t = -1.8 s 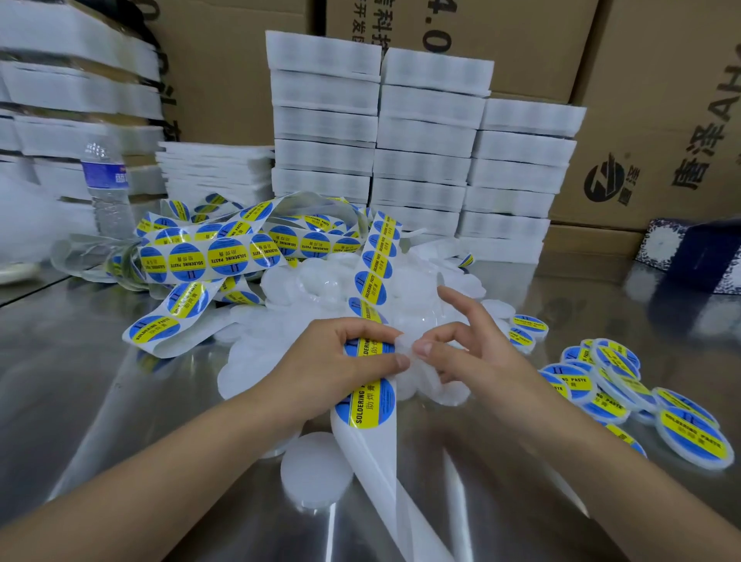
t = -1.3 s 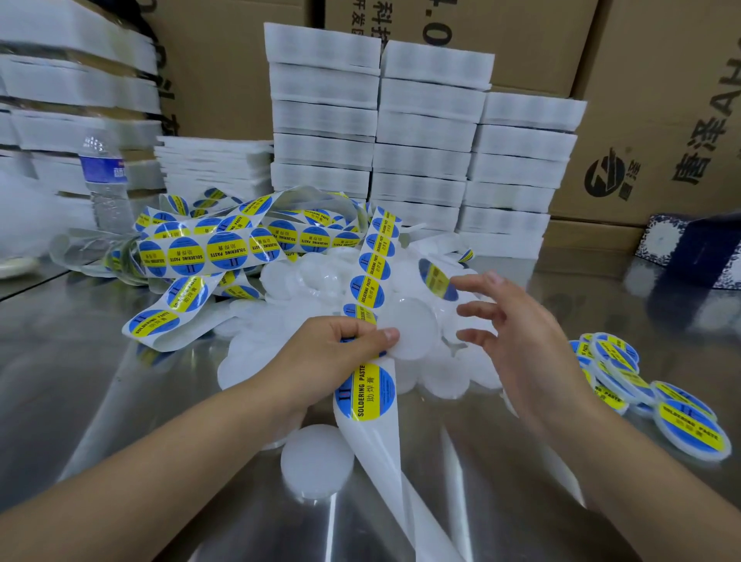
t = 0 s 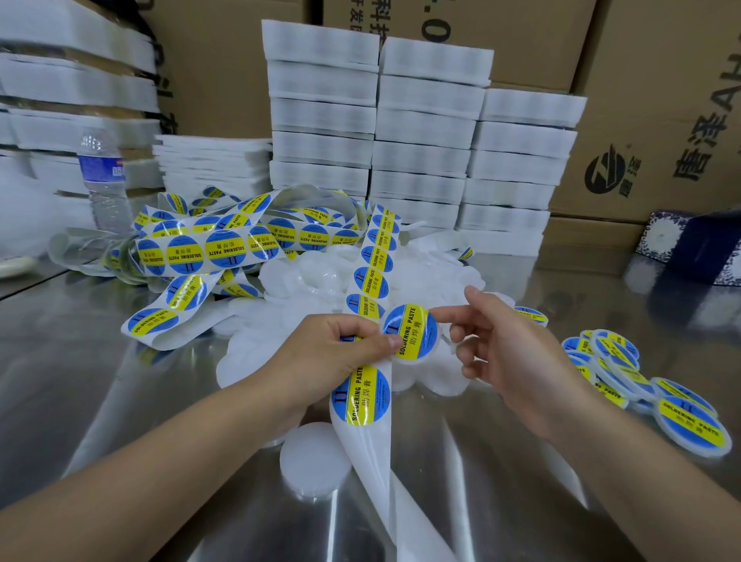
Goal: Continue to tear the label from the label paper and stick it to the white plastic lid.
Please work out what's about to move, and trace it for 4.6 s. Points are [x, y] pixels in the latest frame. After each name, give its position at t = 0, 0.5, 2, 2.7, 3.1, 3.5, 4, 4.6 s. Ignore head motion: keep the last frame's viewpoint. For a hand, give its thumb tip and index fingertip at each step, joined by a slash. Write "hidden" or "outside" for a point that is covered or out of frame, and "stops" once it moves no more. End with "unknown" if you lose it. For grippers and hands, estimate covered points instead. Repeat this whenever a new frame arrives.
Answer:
long strip of label paper: [362, 373] [362, 374] [386, 377] [385, 369] [385, 377] [387, 355] [397, 360] [386, 358]
white plastic lid: [409, 334] [409, 337] [438, 361] [431, 346] [442, 330] [574, 326] [578, 337] [587, 360]
round blue and yellow label: [410, 333] [409, 336] [438, 360] [431, 345] [443, 330] [574, 326] [578, 336] [586, 358]
round blue and yellow label: [361, 395] [361, 398] [387, 437] [387, 423] [387, 405] [387, 402] [401, 398] [397, 386]
left hand: [405, 338]/[399, 353] [406, 343]/[396, 357] [430, 390]/[417, 400] [424, 376]/[421, 383] [424, 346]/[433, 357] [403, 376]/[426, 335] [417, 418]/[439, 328] [414, 397]/[419, 356]
right hand: [460, 288]/[425, 318] [471, 284]/[439, 312] [403, 343]/[416, 356] [408, 348]/[401, 310] [411, 348]/[424, 287] [553, 336]/[584, 308] [513, 309]/[539, 291] [405, 366]/[403, 356]

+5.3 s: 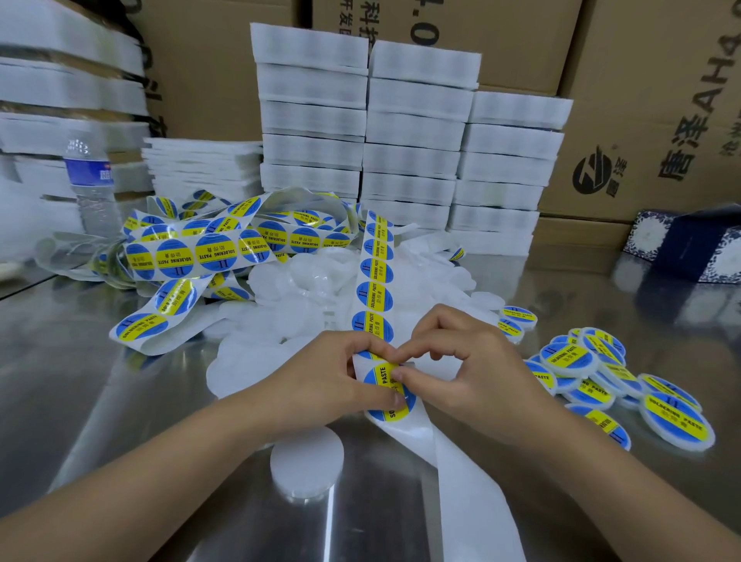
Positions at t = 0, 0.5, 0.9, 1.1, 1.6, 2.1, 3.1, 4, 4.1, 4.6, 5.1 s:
long strip of label paper: [375, 357] [374, 360] [376, 367] [362, 363] [364, 357] [401, 371] [357, 389] [350, 379] stops
round blue and yellow label: [389, 393] [389, 397] [412, 398] [449, 303] [482, 297] [500, 286] [505, 255] [421, 290] [423, 300] [400, 328] [398, 328]
round blue and yellow label: hidden hidden hidden [361, 361] [361, 391] [417, 534] [352, 472] [344, 448] stops
round blue and yellow label: hidden hidden hidden hidden [366, 345] [405, 446] [354, 405] [348, 381] stops
left hand: [406, 397]/[405, 369] [410, 403]/[409, 370] [414, 345]/[412, 368] [385, 346]/[390, 357] [389, 321]/[392, 331] [404, 435]/[445, 405] [373, 366]/[393, 341] [382, 336]/[388, 349] [383, 336]/[388, 349] stops
right hand: [394, 372]/[383, 362] [394, 376]/[386, 369] [438, 397]/[436, 399] [465, 299]/[472, 303] [475, 306]/[477, 290] [451, 364]/[482, 279] [438, 340]/[484, 246] [447, 301]/[428, 294] [459, 292]/[435, 301] [443, 299]/[405, 314] [441, 300]/[409, 315]

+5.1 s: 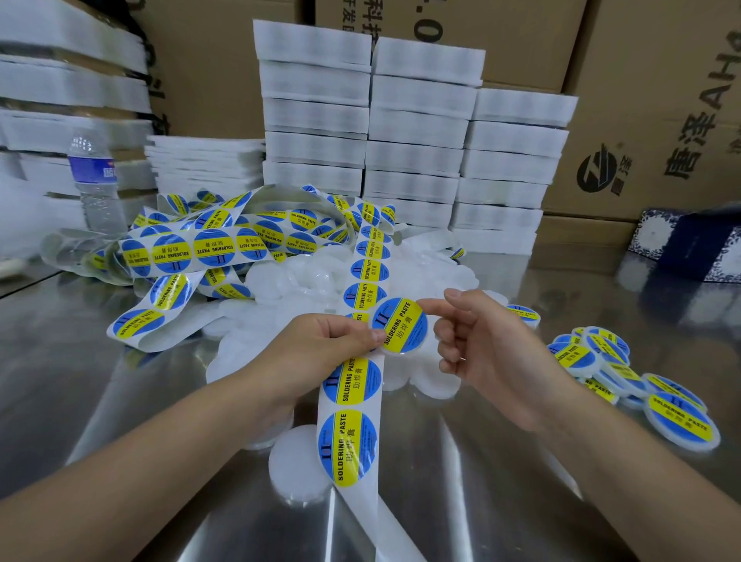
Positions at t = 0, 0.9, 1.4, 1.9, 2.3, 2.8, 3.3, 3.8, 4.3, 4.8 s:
long strip of label paper: [353, 380] [352, 379] [358, 382] [374, 395] [377, 398] [375, 394] [370, 396] [376, 393] [373, 361] [362, 369]
white plastic lid: [398, 327] [395, 326] [407, 325] [418, 345] [419, 354] [417, 366] [464, 305] [544, 340] [568, 364] [568, 364]
round blue and yellow label: [399, 326] [396, 325] [407, 324] [418, 344] [419, 353] [417, 366] [461, 305] [544, 340] [568, 362] [568, 362]
round blue and yellow label: [347, 447] [346, 444] [352, 454] [375, 475] [379, 486] [377, 488] [369, 466] [376, 444] [378, 439] [381, 399]
round blue and yellow label: [352, 380] [350, 379] [357, 384] [374, 400] [377, 411] [375, 412] [370, 400] [376, 386] [373, 378] [363, 364]
left hand: [390, 335]/[395, 344] [384, 332]/[388, 345] [395, 339]/[396, 348] [400, 357]/[408, 363] [403, 354]/[408, 373] [390, 335]/[408, 368] [388, 380]/[408, 363] [389, 382]/[411, 351] [398, 383]/[411, 344] [375, 361]/[396, 338]
right hand: [443, 298]/[411, 312] [463, 291]/[445, 290] [399, 322]/[399, 298] [388, 371]/[395, 328] [381, 372]/[390, 336] [420, 329]/[402, 350] [453, 296]/[473, 305] [547, 325]/[573, 326] [382, 382]/[382, 352] [373, 402]/[376, 376]

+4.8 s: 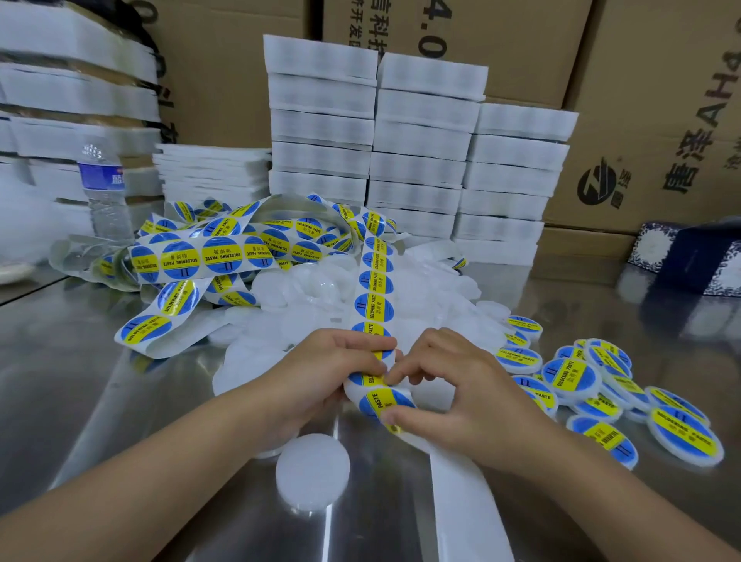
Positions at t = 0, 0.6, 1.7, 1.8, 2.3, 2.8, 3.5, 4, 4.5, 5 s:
long strip of label paper: [369, 378] [371, 379] [342, 330] [348, 344] [346, 361] [363, 384] [362, 373] stops
white plastic lid: hidden hidden [390, 377] [393, 375] [402, 400] [415, 351] [403, 331] stops
round blue and yellow label: [388, 408] [386, 421] [414, 299] [403, 302] [410, 290] [465, 245] [423, 324] [407, 331] stops
round blue and yellow label: [369, 373] [371, 373] [340, 333] [348, 345] [345, 362] [361, 387] [362, 372] stops
left hand: [382, 371]/[402, 347] [385, 370]/[401, 347] [337, 292]/[377, 314] [357, 308]/[387, 319] [371, 327]/[385, 327] [399, 347]/[400, 352] [387, 335]/[399, 349] [390, 337]/[397, 355] [392, 341]/[403, 353] [388, 340]/[396, 355]
right hand: [381, 411]/[384, 386] [384, 398]/[383, 397] [369, 417]/[396, 304] [363, 448]/[383, 308] [380, 432]/[388, 299] [395, 382]/[440, 259] [468, 293]/[438, 317] [455, 300]/[421, 322] stops

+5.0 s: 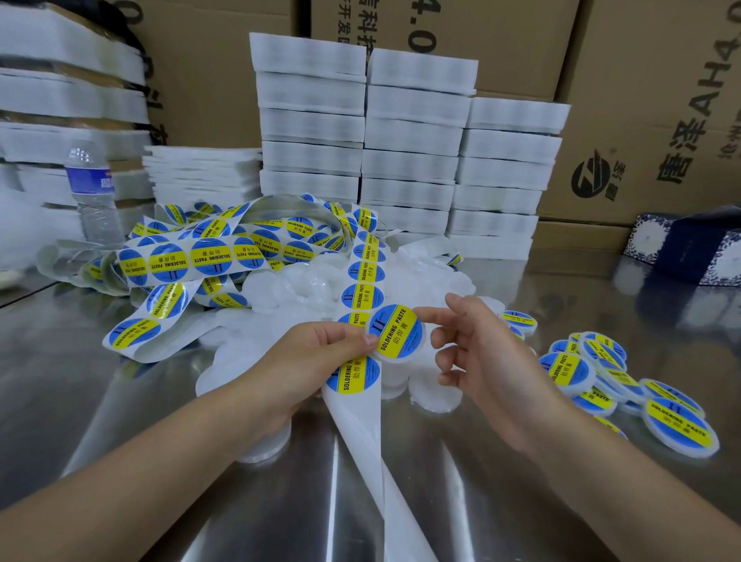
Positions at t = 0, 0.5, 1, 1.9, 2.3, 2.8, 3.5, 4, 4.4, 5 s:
long strip of label paper: [353, 374] [351, 372] [353, 374] [373, 384] stops
white plastic lid: [395, 334] [391, 332] [395, 331] [418, 371] [419, 374] [478, 328] [565, 353] hidden hidden hidden
round blue and yellow label: [396, 331] [392, 329] [395, 329] [418, 370] [419, 373] [478, 328] [565, 351] hidden hidden hidden
round blue and yellow label: [352, 374] [351, 371] [353, 374] [374, 405] [375, 408] [365, 389] [365, 391] stops
white lid with blue and yellow label: [680, 428] [680, 428] [680, 428] [680, 428] [680, 428] [680, 428] [710, 446] [728, 457] outside outside
white lid with blue and yellow label: [508, 404] [508, 404] [508, 404] [508, 404] [508, 404] [508, 404] [508, 404] [508, 404] [564, 390] hidden
left hand: [377, 339]/[386, 354] [375, 337]/[385, 349] [383, 339]/[389, 351] [388, 343]/[404, 368] [383, 336]/[407, 355] [376, 332]/[397, 361] [376, 333]/[397, 363] [376, 335]/[398, 364] [378, 337]/[400, 365] [381, 340]/[402, 371]
right hand: [440, 297]/[406, 317] [434, 310]/[414, 341] [415, 319]/[404, 304] [380, 369]/[395, 351] [390, 345]/[403, 364] [473, 283]/[491, 319] [577, 308]/[589, 331] [512, 364]/[512, 376] [574, 351]/[566, 351] [530, 340]/[531, 351]

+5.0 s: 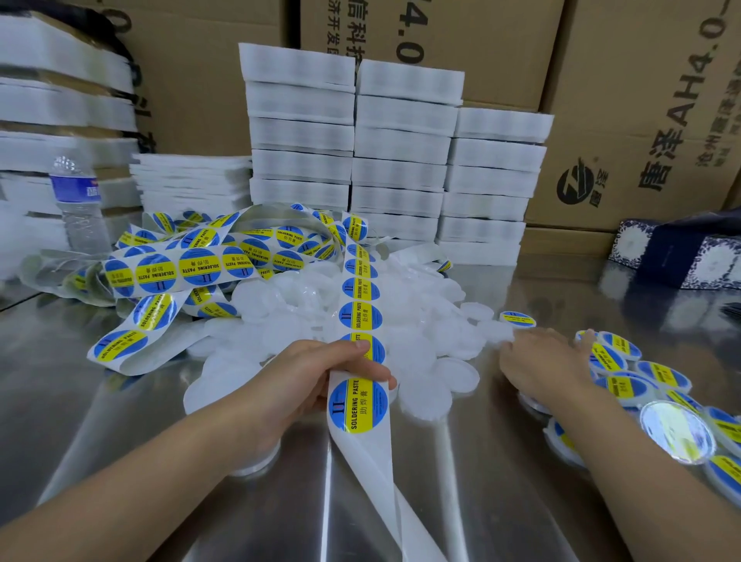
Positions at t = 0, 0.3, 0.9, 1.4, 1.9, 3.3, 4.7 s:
long strip of label paper: [359, 392] [360, 396] [362, 396] [361, 388] [360, 384] [365, 378] [333, 372]
round blue and yellow label: [358, 404] [358, 405] [362, 397] [360, 398] [359, 397] [365, 393] [369, 431]
left hand: [370, 349]/[392, 380] [358, 389]/[391, 381] [366, 386]/[394, 369] [364, 396]/[393, 366] [363, 395]/[392, 363] [369, 392]/[384, 336] [352, 369]/[365, 319]
right hand: [518, 346]/[520, 356] [503, 351]/[496, 354] [469, 351]/[440, 323] [466, 314]/[469, 306] [462, 299]/[465, 303] [383, 358]/[376, 346] [395, 407]/[388, 410]

